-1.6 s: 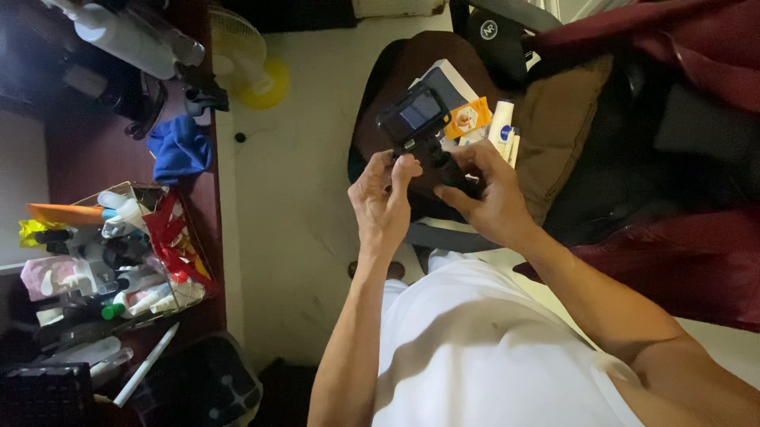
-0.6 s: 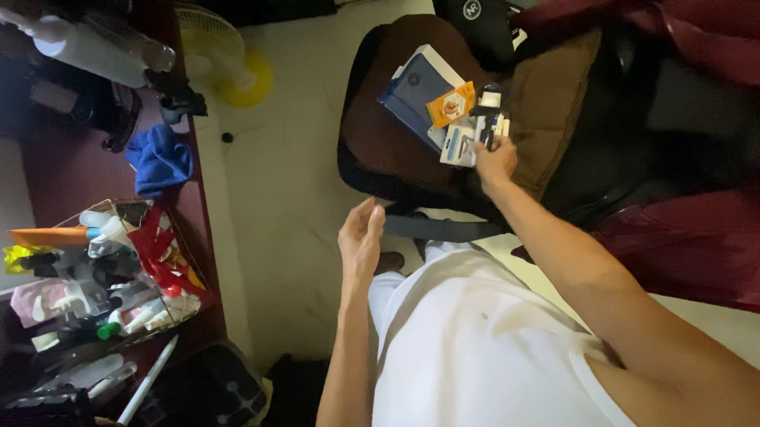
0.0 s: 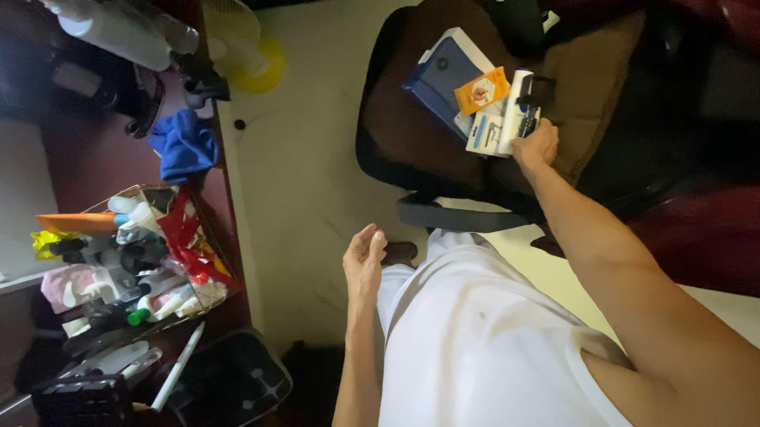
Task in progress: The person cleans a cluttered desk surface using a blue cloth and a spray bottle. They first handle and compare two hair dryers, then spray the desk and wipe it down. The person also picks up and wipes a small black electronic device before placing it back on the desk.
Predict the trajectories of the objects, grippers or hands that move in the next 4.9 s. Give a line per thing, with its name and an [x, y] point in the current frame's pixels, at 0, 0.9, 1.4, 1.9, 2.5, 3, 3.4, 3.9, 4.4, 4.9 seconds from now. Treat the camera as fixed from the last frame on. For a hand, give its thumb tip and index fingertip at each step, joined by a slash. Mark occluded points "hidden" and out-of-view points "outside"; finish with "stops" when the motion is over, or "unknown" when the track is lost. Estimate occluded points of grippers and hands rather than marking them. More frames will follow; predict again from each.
black action camera on a grip: [531, 103] [498, 162] hidden hidden hidden hidden hidden hidden hidden hidden
silver dryer-shaped handheld fan: [76, 78] [76, 78] [76, 78] [76, 78] [74, 96] [35, 119] outside outside outside outside
black dryer-shaped handheld fan: [119, 95] [119, 95] [119, 95] hidden hidden [105, 156] [34, 190] outside outside outside
left hand: [380, 232]/[373, 225] [284, 292]/[283, 274] [191, 260]/[191, 245] [157, 225]/[160, 215] [158, 227]/[161, 218] [140, 230]/[143, 220] [76, 260]/[37, 253] outside outside [87, 401]/[58, 392]
right hand: [515, 142]/[536, 124] [329, 188]/[323, 173] [146, 151]/[123, 110] [106, 124]/[82, 62] [112, 113]/[89, 66] [87, 142]/[70, 90] [5, 185]/outside outside outside outside

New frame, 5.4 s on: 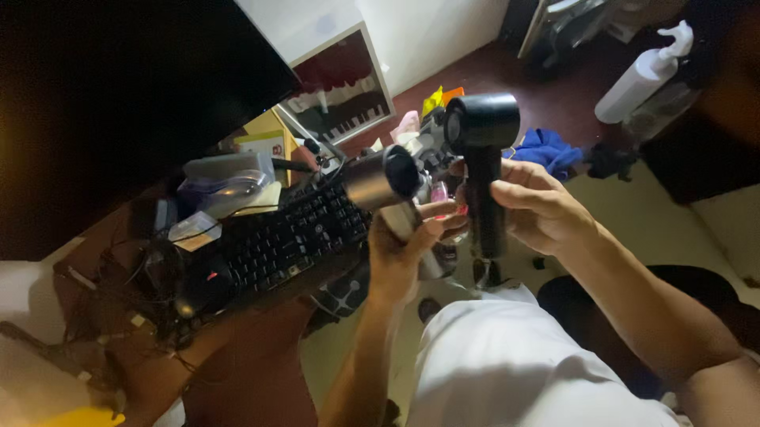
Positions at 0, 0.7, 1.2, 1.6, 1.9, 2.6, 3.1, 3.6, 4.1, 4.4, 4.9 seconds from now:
silver dryer-shaped handheld fan: [389, 192] [376, 239] [374, 247] [366, 250] [366, 251] [359, 253] [359, 255] [359, 256] [356, 257] stops
black dryer-shaped handheld fan: [483, 148] [465, 207] [465, 213] [453, 223] [451, 223] [434, 225] [432, 222] [434, 227] [450, 225] [450, 258] [445, 239]
left hand: [434, 223]/[420, 200] [414, 271]/[404, 249] [410, 278]/[407, 273] [402, 277]/[387, 257] [402, 278]/[384, 257] [396, 278]/[383, 260] [396, 283]/[383, 265] [397, 283]/[380, 264] [392, 286]/[380, 268] [389, 286]/[381, 273] [390, 285]/[386, 278]
right hand: [496, 185]/[464, 174] [489, 213]/[460, 237] [464, 228]/[450, 221] [455, 248]/[443, 240] [452, 249]/[441, 239] [444, 254]/[475, 226] [443, 252]/[466, 226] [449, 255]/[467, 235] [460, 265]/[466, 232] [476, 297]/[463, 262] [465, 266]/[449, 243]

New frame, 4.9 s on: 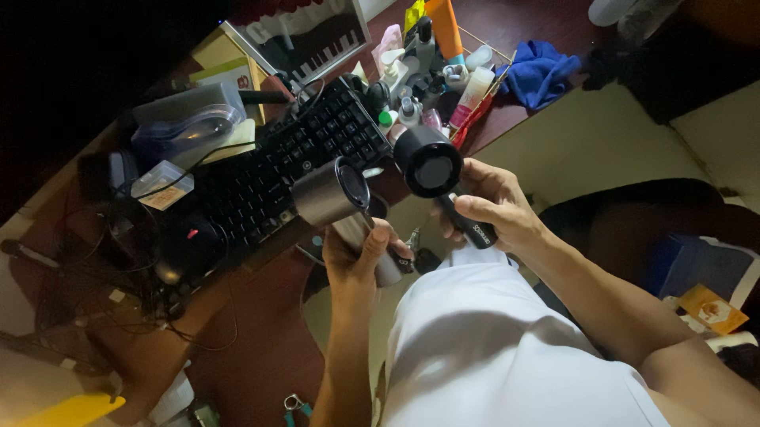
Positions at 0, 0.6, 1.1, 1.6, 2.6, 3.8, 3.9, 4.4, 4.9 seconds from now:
silver dryer-shaped handheld fan: [338, 206] [342, 201] [355, 198] [358, 200] [334, 199] [276, 217] [276, 222] [285, 241] [291, 247]
black dryer-shaped handheld fan: [437, 176] [442, 164] [448, 150] [445, 161] [417, 186] [361, 210] [359, 211] [369, 224] [380, 227]
left hand: [383, 228]/[378, 223] [385, 225]/[372, 215] [398, 222]/[391, 216] [399, 226]/[384, 211] [394, 221]/[362, 193] [325, 247]/[316, 229] [321, 252]/[313, 229] [346, 266]/[319, 234] [351, 264]/[322, 240]
right hand: [461, 200]/[443, 179] [464, 176]/[442, 171] [464, 164]/[448, 166] [456, 178]/[454, 163] [428, 216]/[460, 169] [456, 219]/[443, 168] [456, 218]/[442, 172] [453, 209]/[436, 175] [431, 240]/[410, 206]

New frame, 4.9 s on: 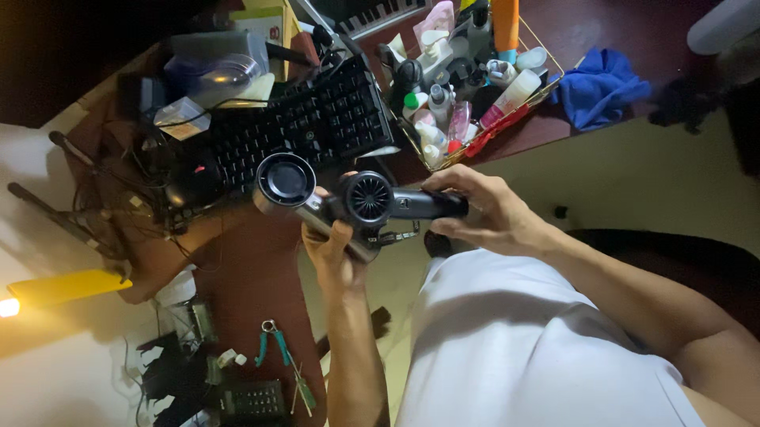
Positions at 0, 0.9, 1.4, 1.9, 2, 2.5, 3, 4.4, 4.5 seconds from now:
silver dryer-shaped handheld fan: [294, 193] [296, 200] [294, 204] [298, 203] [303, 200] [306, 210] [294, 222] [226, 249] [231, 246]
black dryer-shaped handheld fan: [389, 200] [388, 199] [378, 196] [391, 199] [394, 195] [420, 163] [399, 209] [348, 202] [352, 202]
left hand: [347, 229]/[328, 195] [348, 221]/[328, 198] [341, 221]/[322, 201] [346, 222]/[331, 197] [351, 227]/[332, 197] [348, 228]/[340, 210] [335, 234]/[325, 213] [240, 282]/[244, 252] [242, 278]/[250, 249]
right hand: [436, 230]/[426, 189] [424, 227]/[410, 196] [424, 224]/[399, 195] [426, 230]/[413, 175] [429, 231]/[411, 179] [452, 219]/[430, 180] [413, 257]/[397, 224] [359, 246]/[352, 224] [363, 247]/[355, 224]

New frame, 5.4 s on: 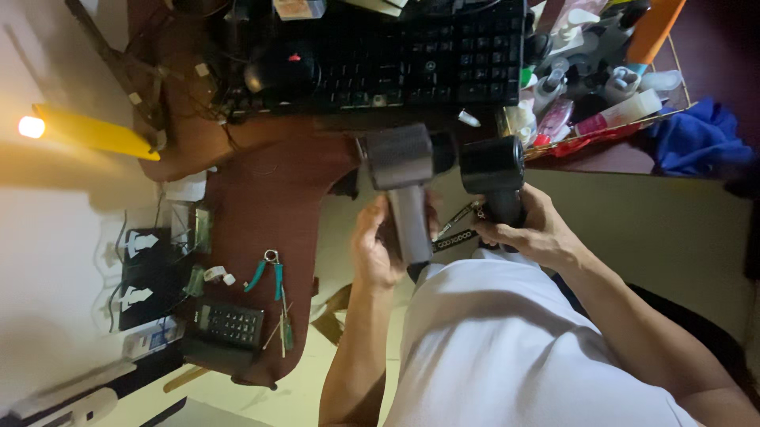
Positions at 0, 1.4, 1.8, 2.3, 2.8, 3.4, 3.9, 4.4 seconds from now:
silver dryer-shaped handheld fan: [400, 174] [396, 202] [335, 228] [275, 227] [276, 213] [282, 205] [286, 200] [232, 209]
black dryer-shaped handheld fan: [496, 178] [491, 180] [450, 201] [411, 208] [412, 218] stops
left hand: [378, 207]/[415, 189] [408, 236]/[412, 216] [379, 240]/[371, 229] [307, 229]/[300, 224] [299, 221]/[286, 230] [298, 216]/[280, 214] [301, 217]/[277, 208] [273, 206]/[243, 214]
right hand: [483, 230]/[481, 201] [488, 228]/[479, 196] [451, 243]/[440, 208] [424, 242]/[419, 218] [427, 245]/[427, 220] [429, 246]/[431, 222] [431, 245]/[432, 219] [435, 245]/[438, 222]

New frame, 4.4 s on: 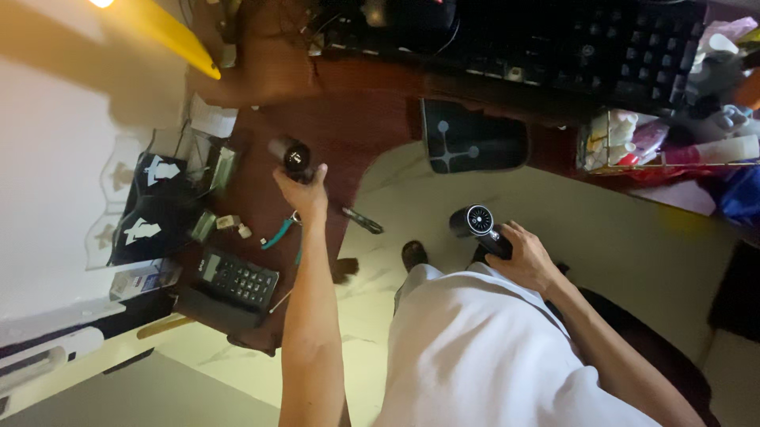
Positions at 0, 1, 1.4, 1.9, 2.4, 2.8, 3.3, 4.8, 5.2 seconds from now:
silver dryer-shaped handheld fan: [292, 158] [286, 179] [280, 173] [288, 176] stops
black dryer-shaped handheld fan: [479, 227] [479, 227] [474, 227] [402, 257] [301, 273] [206, 197] [229, 182] [329, 230] [337, 230]
left hand: [323, 166]/[288, 164] [318, 176]/[300, 180] [321, 186]/[287, 177] [407, 272]/[389, 242] [310, 275]/[274, 263] [220, 192]/[178, 185] [247, 176]/[212, 179] [340, 254]/[299, 203] [349, 246]/[306, 199]
right hand: [491, 259]/[497, 236] [490, 260]/[495, 239] [487, 259]/[490, 233] [431, 274]/[412, 248] [438, 272]/[425, 237] [489, 265]/[484, 243] [501, 261]/[497, 248] [369, 283]/[366, 276] [373, 283]/[365, 264]

